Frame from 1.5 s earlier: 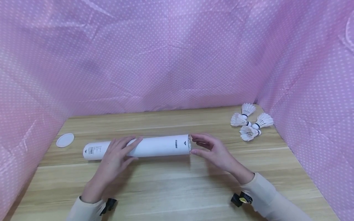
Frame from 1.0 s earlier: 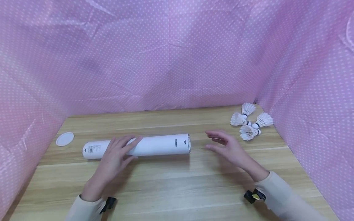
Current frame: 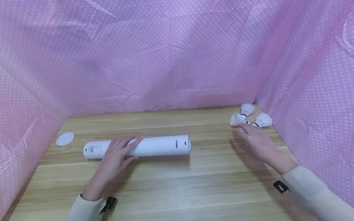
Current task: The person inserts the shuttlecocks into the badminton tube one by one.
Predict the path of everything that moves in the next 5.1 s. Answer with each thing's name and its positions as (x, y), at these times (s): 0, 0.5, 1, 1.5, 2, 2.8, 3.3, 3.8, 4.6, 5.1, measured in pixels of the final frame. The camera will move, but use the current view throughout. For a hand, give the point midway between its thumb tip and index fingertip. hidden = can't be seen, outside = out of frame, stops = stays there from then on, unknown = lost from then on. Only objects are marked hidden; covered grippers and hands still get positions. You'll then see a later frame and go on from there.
white feather shuttlecock: (243, 131) (243, 131) (244, 131) (245, 132) (247, 132) (250, 137) (250, 135) (247, 135) (223, 138) (207, 142)
right hand: (237, 139) (241, 138) (241, 136) (244, 136) (247, 136) (248, 135) (249, 134) (244, 134) (227, 137) (211, 139)

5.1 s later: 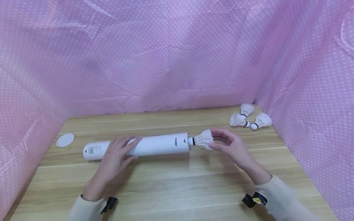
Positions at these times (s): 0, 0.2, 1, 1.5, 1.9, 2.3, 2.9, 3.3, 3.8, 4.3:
white feather shuttlecock: (202, 139) (197, 140) (194, 140) (193, 141) stops
right hand: (210, 139) (203, 141) (197, 140) (196, 140) (194, 141) (192, 142) (195, 142) (195, 143) (194, 143) (191, 143)

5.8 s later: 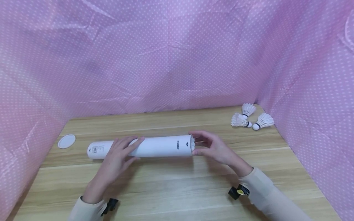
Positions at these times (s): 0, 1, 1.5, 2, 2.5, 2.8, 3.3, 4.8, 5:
right hand: (190, 145) (191, 145) (191, 146) (193, 144) (203, 135) (210, 129) (216, 123) (232, 122) (232, 122)

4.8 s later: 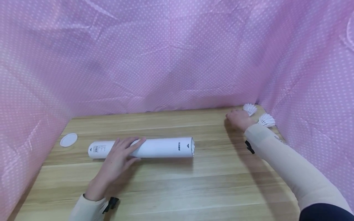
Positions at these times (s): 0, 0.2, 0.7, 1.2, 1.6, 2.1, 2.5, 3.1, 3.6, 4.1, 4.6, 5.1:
white feather shuttlecock: hidden hidden hidden hidden (226, 117) (225, 122) (221, 128) (211, 136) (203, 139) (197, 139) (196, 140) (194, 139)
right hand: (233, 122) (233, 122) (232, 119) (227, 118) (222, 117) (224, 119) (225, 125) (219, 133) (208, 136) (198, 137) (196, 136) (195, 138)

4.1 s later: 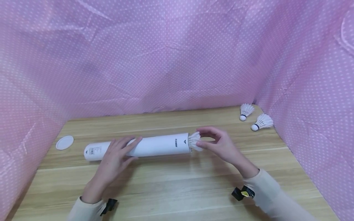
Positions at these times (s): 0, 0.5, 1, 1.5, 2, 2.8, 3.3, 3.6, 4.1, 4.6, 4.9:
right hand: (196, 138) (193, 137) (193, 140) (195, 141) (193, 141) (192, 142) (191, 142) stops

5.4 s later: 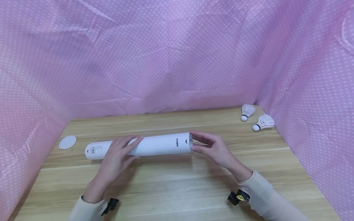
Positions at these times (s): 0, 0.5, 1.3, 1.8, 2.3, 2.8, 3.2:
right hand: (190, 142) (188, 142) (189, 144) (199, 139) (232, 125) (260, 115) (264, 113)

